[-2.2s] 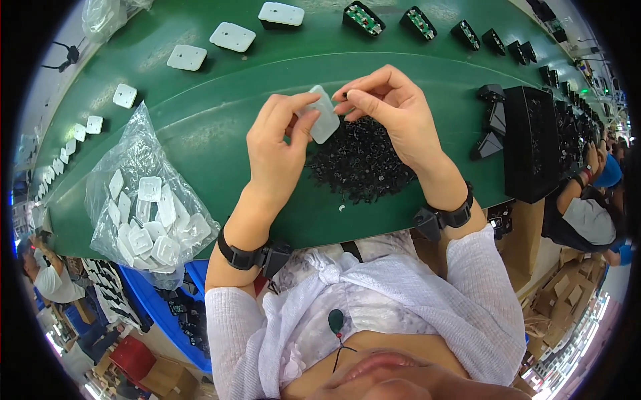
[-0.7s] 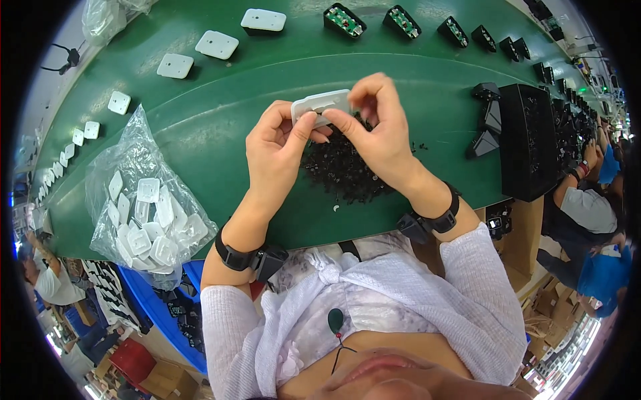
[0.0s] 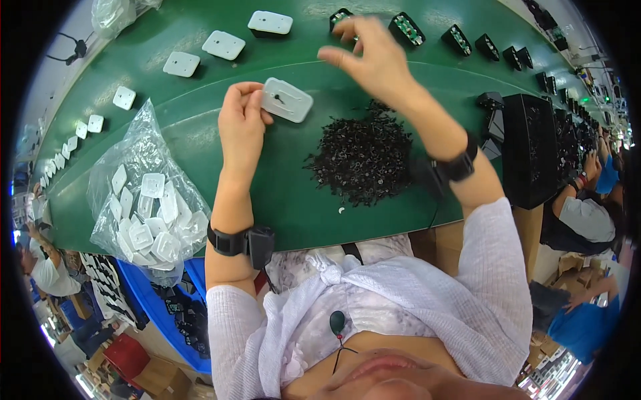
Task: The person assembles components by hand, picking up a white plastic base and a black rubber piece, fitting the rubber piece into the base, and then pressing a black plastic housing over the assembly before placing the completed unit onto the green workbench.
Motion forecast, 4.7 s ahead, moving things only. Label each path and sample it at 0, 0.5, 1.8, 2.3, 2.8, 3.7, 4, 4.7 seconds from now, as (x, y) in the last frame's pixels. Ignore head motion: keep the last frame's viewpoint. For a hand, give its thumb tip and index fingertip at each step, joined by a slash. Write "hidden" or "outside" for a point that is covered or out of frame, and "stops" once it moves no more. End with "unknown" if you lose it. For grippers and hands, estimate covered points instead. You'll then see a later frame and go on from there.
white plastic base: (286, 100) (276, 105) hidden (278, 90) (299, 50) (303, 27) stops
white plastic base: hidden hidden hidden hidden hidden (150, 177) (141, 162) (328, 105)
black plastic housing: (343, 23) (373, 55) (290, 105) (269, 79) (292, 38) (302, 39) stops
left hand: (257, 93)/(262, 93) (289, 113)/(256, 97) (255, 132)/(274, 98) (271, 102)/(267, 96) (237, 129)/(228, 119) (151, 188)/(144, 161) (134, 164)/(130, 169) (313, 104)/(307, 109)
right hand: (326, 53)/(342, 30) (373, 53)/(376, 34) (301, 109)/(283, 97) (284, 91)/(269, 64) (305, 47)/(290, 26) (359, 25)/(354, 14) (392, 106)/(382, 84) (388, 160)/(387, 136)

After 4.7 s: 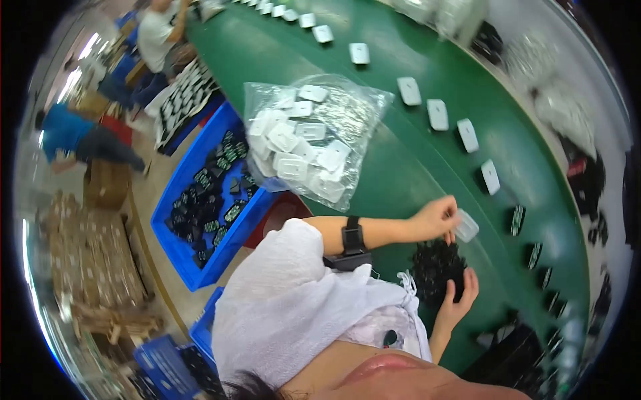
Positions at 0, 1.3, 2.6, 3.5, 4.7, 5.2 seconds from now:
white plastic base: (464, 226) (473, 221) (450, 211) (446, 216) (447, 199) (459, 215)
black plastic housing: (517, 220) (517, 220) (517, 220) (517, 220) (512, 197) (496, 247)
small black rubber piece: hidden hidden (458, 211) (442, 218) hidden (460, 218)
left hand: (459, 218)/(453, 215) (471, 223)/(475, 217) (443, 212)/(452, 201) (438, 218)/(438, 214) (451, 195)/(458, 180) (440, 208)/(466, 200)
right hand: (454, 282)/(467, 270) (490, 226)/(489, 231) (464, 217)/(466, 219) (445, 219)/(447, 223) (501, 200)/(519, 194) (489, 256)/(503, 244)

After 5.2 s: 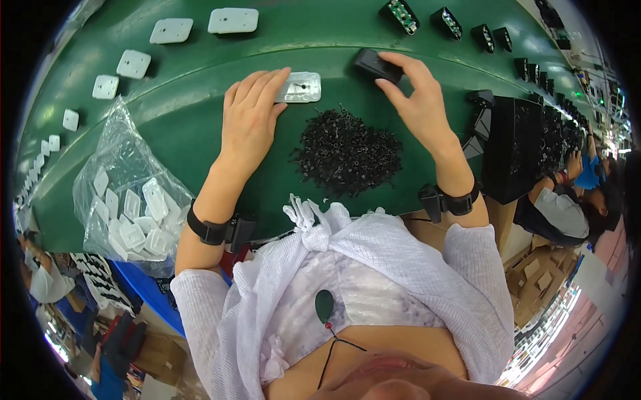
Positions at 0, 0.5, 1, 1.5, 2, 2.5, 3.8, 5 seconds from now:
white plastic base: (297, 87) (295, 92) (292, 98) (298, 86) (305, 74) (325, 20) hidden hidden
white plastic base: hidden hidden hidden hidden hidden hidden (305, 120) (311, 106)
black plastic housing: (378, 66) (291, 90) (291, 84) (287, 88) (282, 67) (305, 7) hidden hidden
small black rubber piece: hidden hidden hidden hidden hidden hidden (358, 140) (306, 113)
left hand: (274, 102)/(285, 68) (253, 105)/(278, 75) (264, 94)/(286, 67) (283, 101)/(271, 81) (295, 88)/(288, 83) (216, 132)/(207, 127) (290, 124)/(281, 119) (303, 122)/(303, 116)
right hand: (380, 83)/(382, 57) (307, 100)/(293, 80) (309, 94)/(297, 74) (310, 92)/(298, 73) (312, 72)/(304, 42) (313, 15)/outside (363, 142)/(367, 136) (319, 117)/(323, 111)

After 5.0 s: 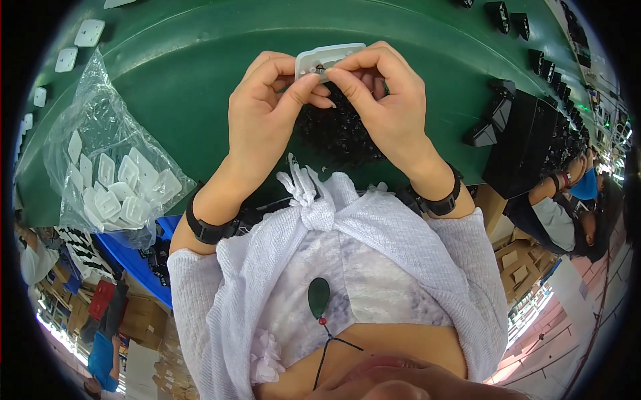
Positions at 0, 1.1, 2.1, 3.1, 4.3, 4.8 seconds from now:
white plastic base: (329, 61) (319, 74) (289, 38) hidden hidden hidden
white plastic base: hidden hidden hidden hidden (127, 170) (115, 138)
black plastic housing: hidden hidden (406, 24) (292, 40) hidden hidden
small black rubber piece: (320, 68) (306, 75) (289, 37) hidden hidden hidden
left hand: (315, 79)/(317, 72) (290, 76)/(302, 68) (266, 57)/(272, 18) (270, 61)/(280, 22) (136, 175)/(117, 152) (112, 141)/(106, 137)
right hand: (336, 74)/(342, 69) (313, 81)/(335, 69) (409, 44)/(414, 11) (315, 48)/(297, 8) outside (379, 57)/(377, 45)

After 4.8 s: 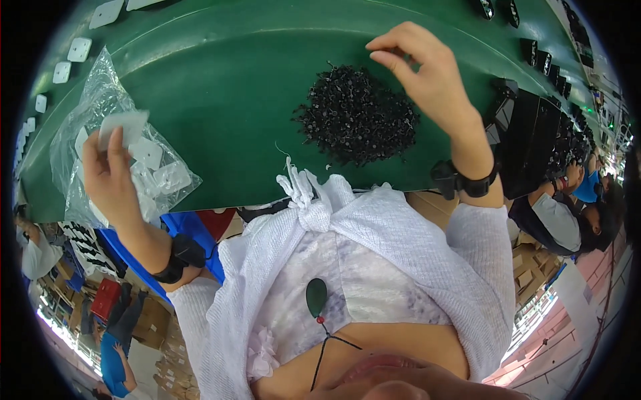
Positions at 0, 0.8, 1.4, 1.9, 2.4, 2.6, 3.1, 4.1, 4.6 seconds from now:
white plastic base: (123, 129) (297, 75) (282, 99) (317, 98) (309, 67) (314, 60) (307, 61) (264, 46) (278, 37)
small black rubber piece: hidden hidden (352, 80) (340, 69) (319, 63) (308, 65) (301, 68) (261, 39) (278, 33)
left hand: (119, 131)/(114, 128) (286, 77)/(287, 52) (280, 95)/(287, 71) (318, 84)/(323, 68) (299, 70)/(302, 55) (296, 69)/(300, 63) (300, 75)/(295, 69) (258, 21)/(250, 11) (274, 55)/(260, 17)
right hand: (380, 55)/(378, 44) (366, 69)/(365, 62) (359, 83)/(362, 75) (350, 74)/(350, 68) (335, 71)/(338, 65) (326, 71)/(332, 67) (311, 76)/(324, 70) outside outside

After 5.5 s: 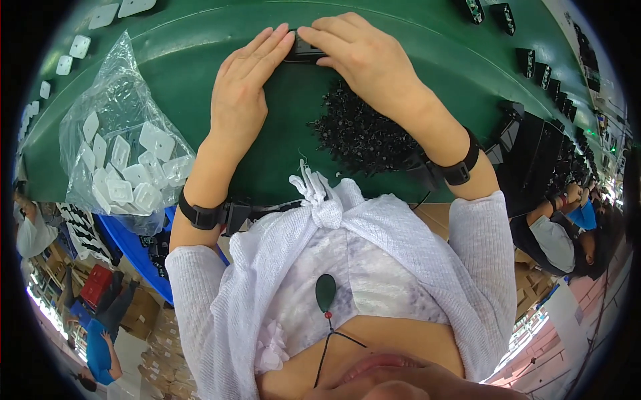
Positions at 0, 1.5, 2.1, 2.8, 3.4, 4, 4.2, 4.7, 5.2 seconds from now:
white plastic base: hidden hidden hidden hidden hidden hidden hidden (102, 114) (267, 49)
black plastic housing: (303, 47) hidden hidden outside outside outside hidden hidden hidden
clear plastic bag of white bases: (124, 150) (124, 150) (129, 146) (135, 149) (112, 169) (148, 144) (156, 129) stops
left hand: (262, 66)/(292, 35) (147, 156)/(137, 146) (156, 198)/(148, 197) (129, 212)/(141, 209) (93, 192)/(115, 182) (131, 123)/(117, 104) (137, 118)/(123, 88) (111, 106)/(97, 100) (246, 51)/(239, 43)
right hand: (327, 57)/(307, 32) outside outside outside (378, 5)/outside (389, 25)/(377, 8) (416, 37)/(406, 19) (400, 137)/(413, 109) (306, 145)/(278, 122)

